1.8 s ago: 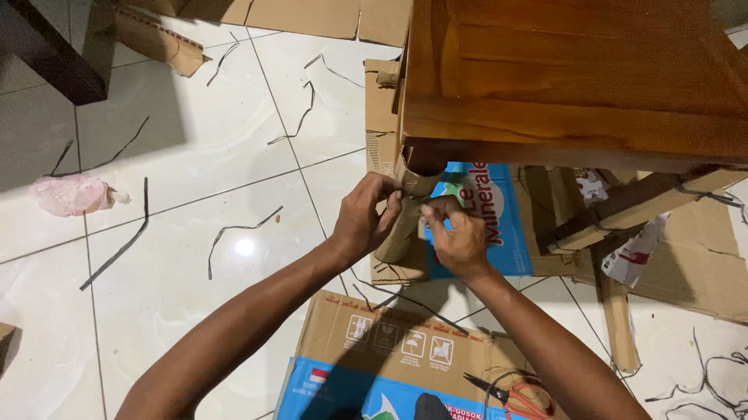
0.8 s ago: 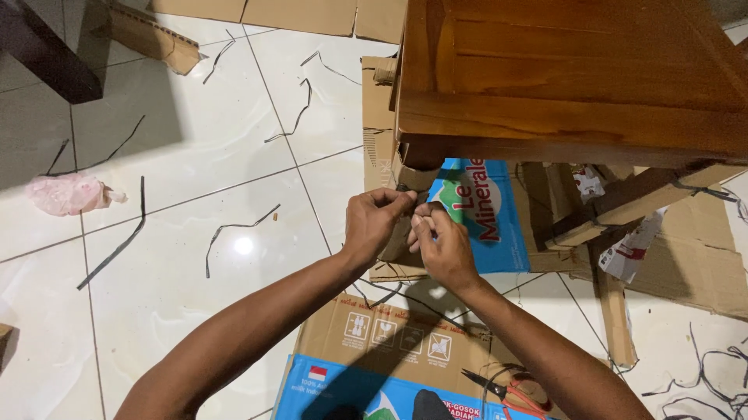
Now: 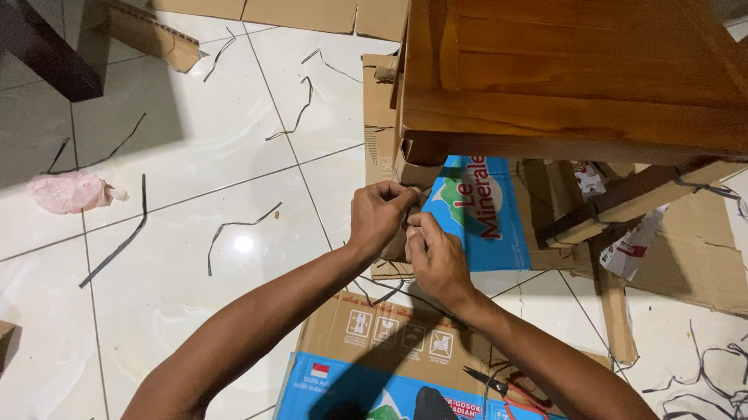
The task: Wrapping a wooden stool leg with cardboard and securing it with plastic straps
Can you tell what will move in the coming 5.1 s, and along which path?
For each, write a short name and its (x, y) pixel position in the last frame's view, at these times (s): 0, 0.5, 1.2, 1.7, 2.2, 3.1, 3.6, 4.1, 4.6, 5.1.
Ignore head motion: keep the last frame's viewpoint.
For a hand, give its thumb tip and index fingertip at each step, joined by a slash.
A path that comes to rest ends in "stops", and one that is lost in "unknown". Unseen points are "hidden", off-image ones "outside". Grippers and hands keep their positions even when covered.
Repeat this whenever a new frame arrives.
left hand: (415, 191)/(414, 197) (418, 202)/(414, 194) (405, 198)/(407, 197) (407, 198)/(407, 195) (415, 197)/(414, 196) (412, 199)/(412, 197) (397, 214)/(388, 168) (409, 212)/(396, 165) (414, 216)/(401, 171) (404, 202)/(402, 170)
right hand: (415, 232)/(408, 226) (411, 228)/(411, 221) (432, 202)/(427, 208) (434, 200)/(428, 204) (400, 220)/(391, 203) (411, 230)/(411, 242) (409, 209)/(437, 188) (413, 213)/(422, 199) (410, 215)/(422, 202) (359, 202)/(385, 192)

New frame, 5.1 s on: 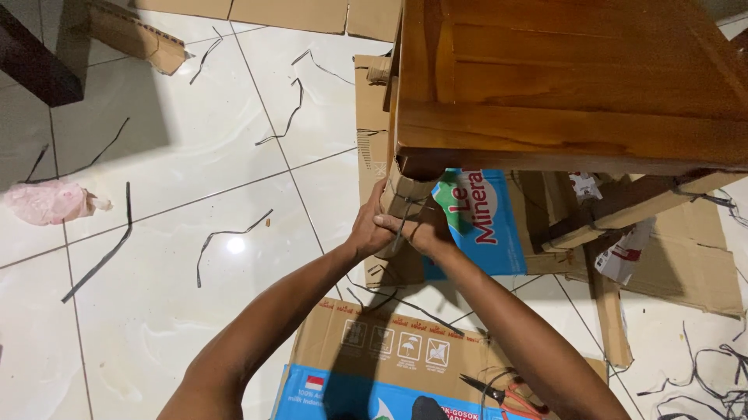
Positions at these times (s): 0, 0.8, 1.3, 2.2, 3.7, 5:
black plastic strap: (407, 303) (407, 303) (407, 303) (407, 303) (384, 308) (398, 242)
left hand: (398, 211)/(395, 177) (397, 230)/(381, 188) (395, 222)/(395, 198) (392, 222)/(397, 217) (352, 303)/(358, 292) (379, 249)/(366, 223)
right hand: (352, 211)/(378, 199) (368, 213)/(380, 190) (378, 219)/(389, 201) (369, 215)/(383, 199) (408, 313)/(410, 314) (434, 256)/(427, 245)

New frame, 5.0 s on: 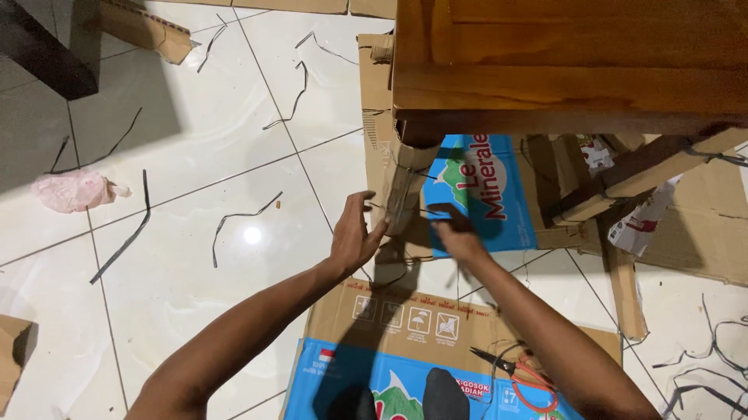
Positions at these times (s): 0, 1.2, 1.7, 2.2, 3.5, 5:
black plastic strap: (403, 211) (403, 204) (399, 201) (385, 163) (390, 207) (388, 220)
left hand: (385, 220)/(372, 195) (413, 212)/(405, 179) (412, 210)/(403, 182) (385, 204)/(390, 162) (378, 198)/(377, 203) (394, 232)/(397, 232)
right hand: (442, 229)/(435, 219) (397, 193)/(406, 190) (383, 213)/(403, 203) (375, 190)/(389, 179) (414, 218)/(412, 222) (384, 207)/(384, 203)

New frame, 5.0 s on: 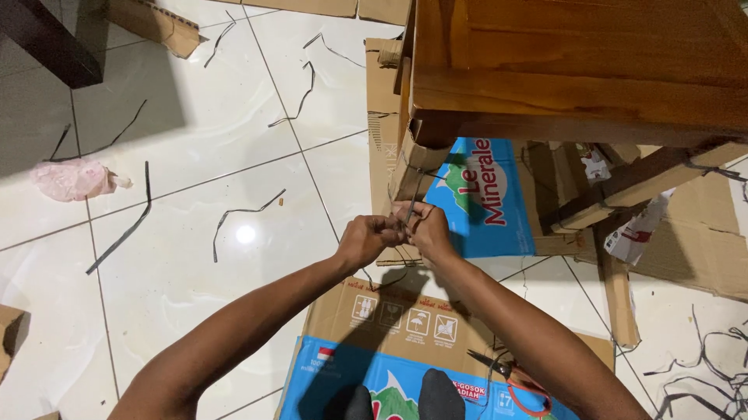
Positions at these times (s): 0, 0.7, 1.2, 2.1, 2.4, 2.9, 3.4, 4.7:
black plastic strap: (397, 222) (397, 212) stops
left hand: (400, 234)/(403, 234) (393, 211)/(395, 219) (395, 206)/(395, 212) (399, 209)/(399, 208) (401, 217)/(403, 209) (388, 212)/(383, 216) (387, 205)/(381, 209) (392, 210)/(395, 207)
right hand: (392, 208)/(391, 204) (407, 219)/(401, 214) (408, 216)/(408, 219) (407, 212)/(401, 207) (409, 217)/(405, 213) (419, 220)/(415, 214) (414, 222)/(425, 222) (400, 212)/(401, 205)

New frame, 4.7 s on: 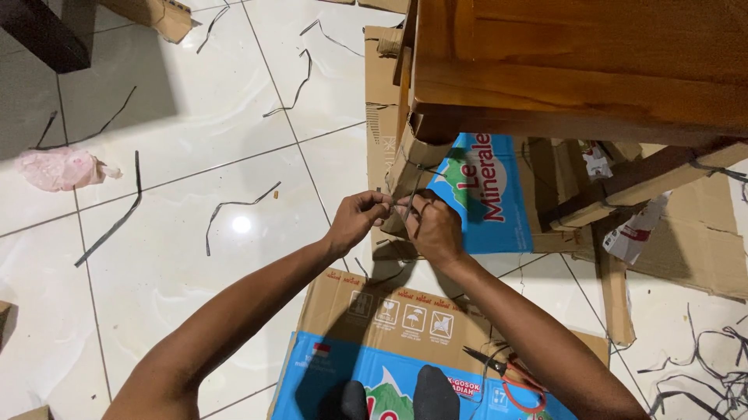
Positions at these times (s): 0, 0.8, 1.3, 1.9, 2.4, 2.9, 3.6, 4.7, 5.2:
left hand: (389, 206)/(392, 202) (397, 206)/(390, 202) (391, 207)/(387, 199) (394, 209)/(392, 204) (386, 204)/(390, 201) (381, 189)/(374, 197) (380, 179)/(385, 185) (367, 184)/(367, 193) (365, 180)/(369, 177)
right hand: (397, 208)/(399, 201) (392, 208)/(395, 205) (406, 216)/(408, 206) (407, 212)/(409, 215) (388, 211)/(391, 217) (404, 209)/(404, 210) (405, 207)/(401, 205) (406, 213)/(399, 213) (410, 212)/(408, 220)

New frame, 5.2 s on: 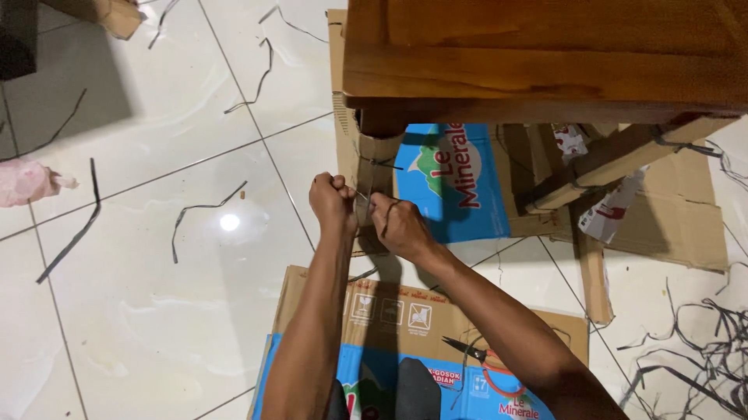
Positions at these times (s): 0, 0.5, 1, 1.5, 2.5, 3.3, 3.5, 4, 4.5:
left hand: (330, 177)/(333, 173) (328, 186)/(327, 196) (338, 191)/(348, 205) (333, 204)/(344, 213) (355, 198)/(358, 203) (351, 202)/(356, 207) (347, 201)/(354, 209) (351, 205)/(354, 204) (354, 205)/(354, 199)
right hand: (376, 208)/(375, 217) (376, 208)/(366, 206) (378, 212)/(370, 212) (373, 212)/(365, 201) (365, 200)/(358, 199) (360, 203)/(356, 202) (358, 208)/(354, 205) (354, 208)/(357, 204) (360, 206)/(356, 201)

